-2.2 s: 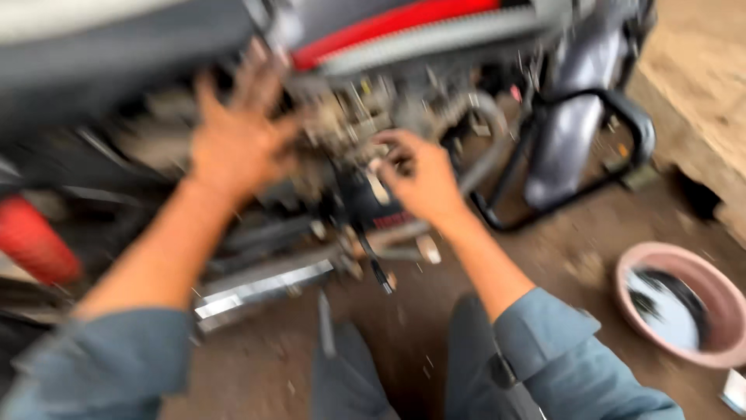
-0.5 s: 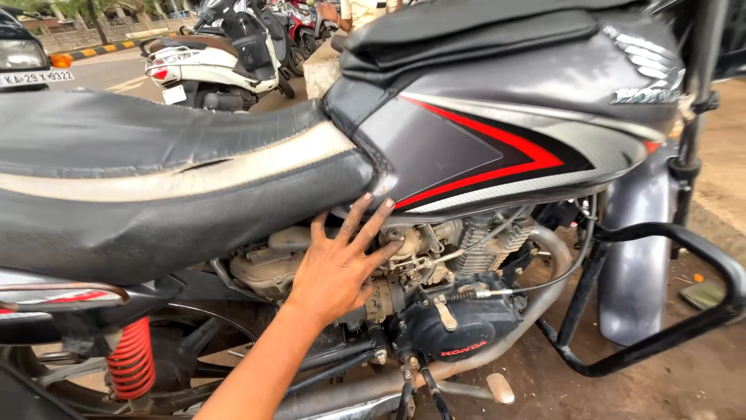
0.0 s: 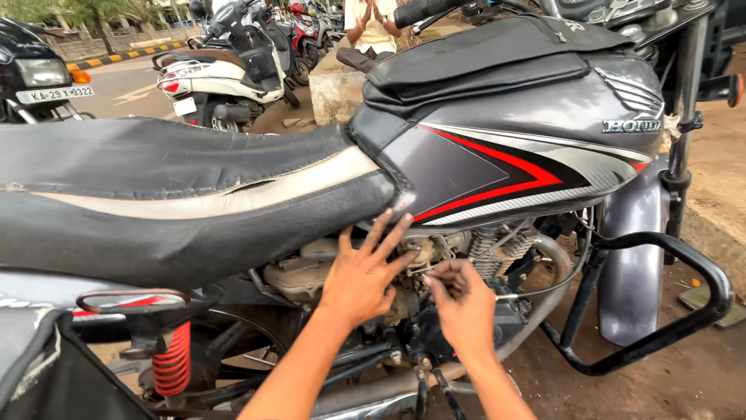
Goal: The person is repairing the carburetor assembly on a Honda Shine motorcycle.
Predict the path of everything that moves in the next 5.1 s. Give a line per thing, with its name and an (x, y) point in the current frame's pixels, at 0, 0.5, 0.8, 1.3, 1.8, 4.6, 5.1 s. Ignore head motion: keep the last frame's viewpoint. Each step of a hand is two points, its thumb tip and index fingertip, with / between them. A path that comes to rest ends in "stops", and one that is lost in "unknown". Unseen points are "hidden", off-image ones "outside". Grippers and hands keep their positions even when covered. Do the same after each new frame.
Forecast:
left hand: (390, 292)/(412, 252) (386, 285)/(408, 252) (379, 290)/(402, 252) (391, 289)/(411, 256) (391, 278)/(408, 257) (406, 284)/(422, 264) (404, 289)/(421, 268)
right hand: (429, 278)/(433, 269) (411, 270)/(427, 278) (409, 262)/(427, 253) (414, 269)/(422, 268) (407, 269)/(419, 270) unknown

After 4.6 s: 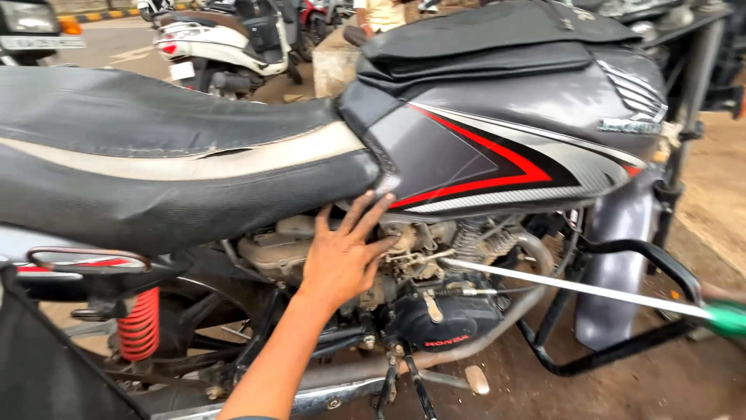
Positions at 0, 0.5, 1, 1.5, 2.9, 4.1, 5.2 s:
long green-handled screwdriver: hidden (575, 271) (567, 275) (568, 274) (538, 197) (520, 205) (534, 199)

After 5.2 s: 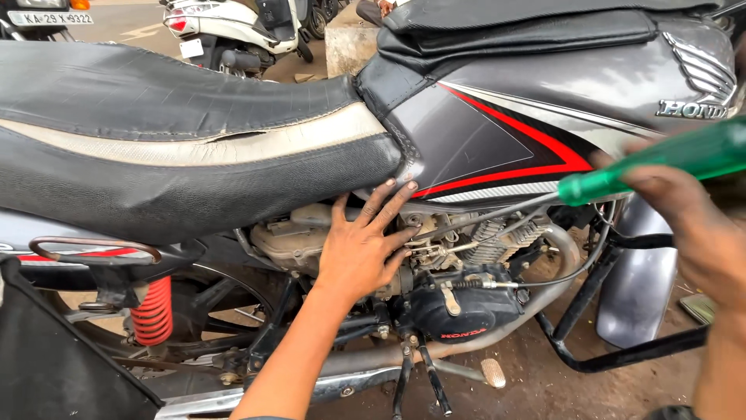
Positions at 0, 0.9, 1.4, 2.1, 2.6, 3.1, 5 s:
long green-handled screwdriver: (577, 189) (571, 202) (570, 206) (570, 200) outside outside hidden
left hand: (406, 254)/(413, 234) (405, 254)/(412, 232) (403, 251)/(410, 229) (403, 252)/(411, 232) (405, 258)/(411, 234) (405, 261)/(417, 240) (453, 240)/(435, 262)
right hand: (650, 174)/(670, 125) (637, 200)/(659, 127) (628, 183)/(625, 161) (629, 190)/(606, 175) (664, 220)/(725, 149) outside unknown

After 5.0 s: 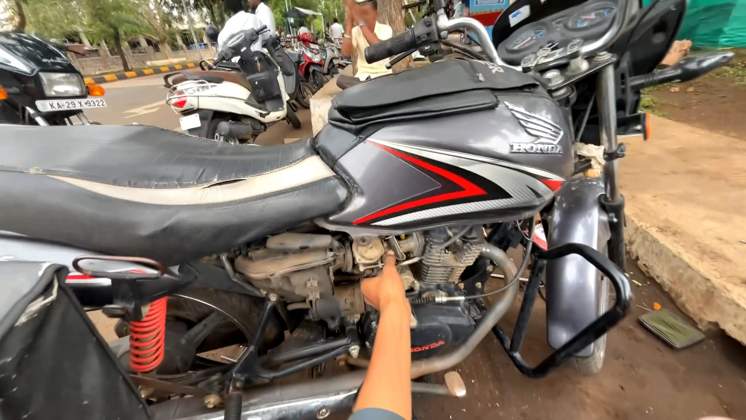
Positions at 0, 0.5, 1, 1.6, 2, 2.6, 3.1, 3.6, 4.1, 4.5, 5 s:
long green-handled screwdriver: hidden hidden hidden (400, 169) (400, 175) (411, 192) (417, 264) (418, 258) (415, 209) (421, 198) (430, 197)
left hand: (395, 249)/(385, 271) (396, 248)/(388, 268) (400, 252)/(378, 252) (373, 258)/(342, 240) (379, 253)/(349, 240) (381, 254)/(352, 239) (392, 252)/(353, 243) (389, 252)/(342, 234) (389, 250)/(357, 233) stops

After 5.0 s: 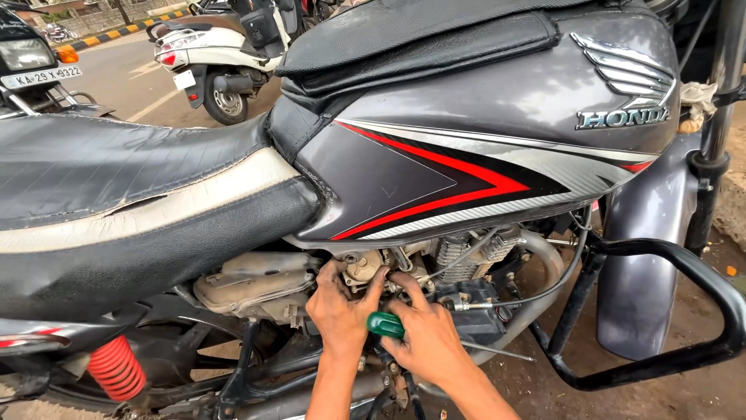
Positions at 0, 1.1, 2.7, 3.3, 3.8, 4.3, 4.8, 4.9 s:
long green-handled screwdriver: (390, 327) (406, 336) hidden hidden hidden hidden hidden hidden
left hand: (385, 270)/(339, 262) (383, 278)/(347, 278) (398, 383)/(411, 388) (387, 336)/(398, 344) (375, 300)/(323, 263) (375, 295)/(328, 263) stops

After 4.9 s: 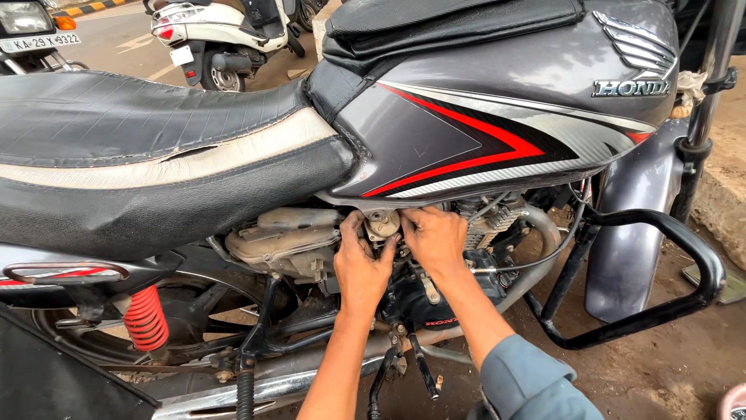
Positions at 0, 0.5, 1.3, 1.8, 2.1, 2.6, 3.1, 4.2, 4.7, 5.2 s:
left hand: (396, 237)/(360, 212) (395, 233)/(348, 209) (399, 261)/(396, 228) (391, 268)/(388, 251) (387, 267)/(381, 254) (395, 273)/(392, 213) (388, 271)/(394, 210) (380, 257)/(369, 253) (402, 295)/(385, 287) (414, 312)/(402, 301)
right hand: (404, 217)/(402, 208) (410, 223)/(403, 210) (413, 232)/(404, 208) (415, 232)/(401, 204) (412, 236)/(399, 204) (415, 228)/(400, 198) (411, 229)/(404, 201) (408, 222)/(403, 214) stops

